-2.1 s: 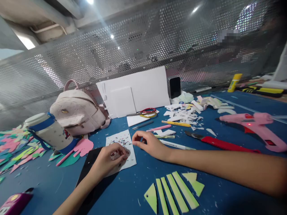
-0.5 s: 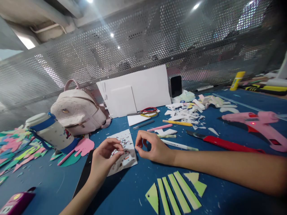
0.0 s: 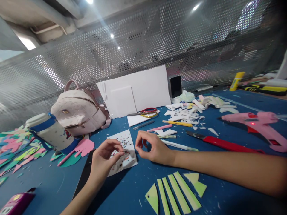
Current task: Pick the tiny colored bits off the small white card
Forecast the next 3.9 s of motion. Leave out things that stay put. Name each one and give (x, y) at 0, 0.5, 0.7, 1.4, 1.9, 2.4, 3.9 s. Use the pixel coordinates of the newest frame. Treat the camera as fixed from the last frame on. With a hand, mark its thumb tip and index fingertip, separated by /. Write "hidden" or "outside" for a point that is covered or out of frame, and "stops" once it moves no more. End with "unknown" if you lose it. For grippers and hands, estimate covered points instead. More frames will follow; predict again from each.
left hand: (124, 151)/(120, 145) (123, 151)/(120, 145) (124, 151)/(120, 145) (123, 151)/(120, 145) (124, 151)/(123, 150) (124, 152)/(125, 151) (123, 150)/(122, 151)

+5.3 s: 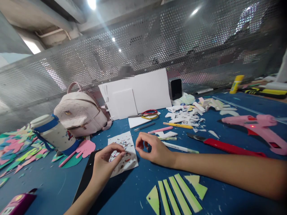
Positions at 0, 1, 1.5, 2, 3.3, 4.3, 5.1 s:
tiny colored bit: (126, 152) (126, 152) (126, 152) (128, 154) (127, 154) (133, 158) (131, 153)
left hand: (124, 152)/(123, 152) (124, 152)/(125, 152) (124, 152)/(125, 153) (127, 154)/(125, 154) (126, 153)/(123, 153) (130, 159)/(130, 160) (125, 152)/(127, 156)
right hand: (138, 148)/(138, 149) (138, 149)/(138, 150) (138, 151)/(137, 152) (139, 148)/(140, 148) (140, 153)/(141, 152) (137, 159)/(137, 158) (133, 152)/(133, 154)

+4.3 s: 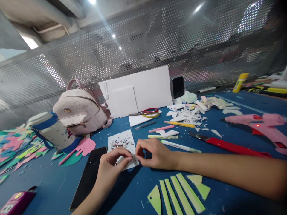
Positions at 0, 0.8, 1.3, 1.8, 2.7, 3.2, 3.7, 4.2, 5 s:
tiny colored bit: (134, 157) (132, 152) (134, 144) (134, 145) (134, 144) (136, 141) stops
left hand: (131, 157)/(131, 159) (126, 151)/(128, 155) (127, 153)/(130, 155) (129, 156)/(131, 158) (129, 153)/(126, 154) (128, 150)/(126, 148) (126, 149)/(124, 146) (127, 148)/(124, 146) (125, 150)/(124, 147)
right hand: (138, 158)/(138, 157) (134, 150)/(134, 153) (135, 144)/(135, 146) (135, 144)/(135, 146) (135, 144)/(136, 145) (137, 141)/(138, 143) stops

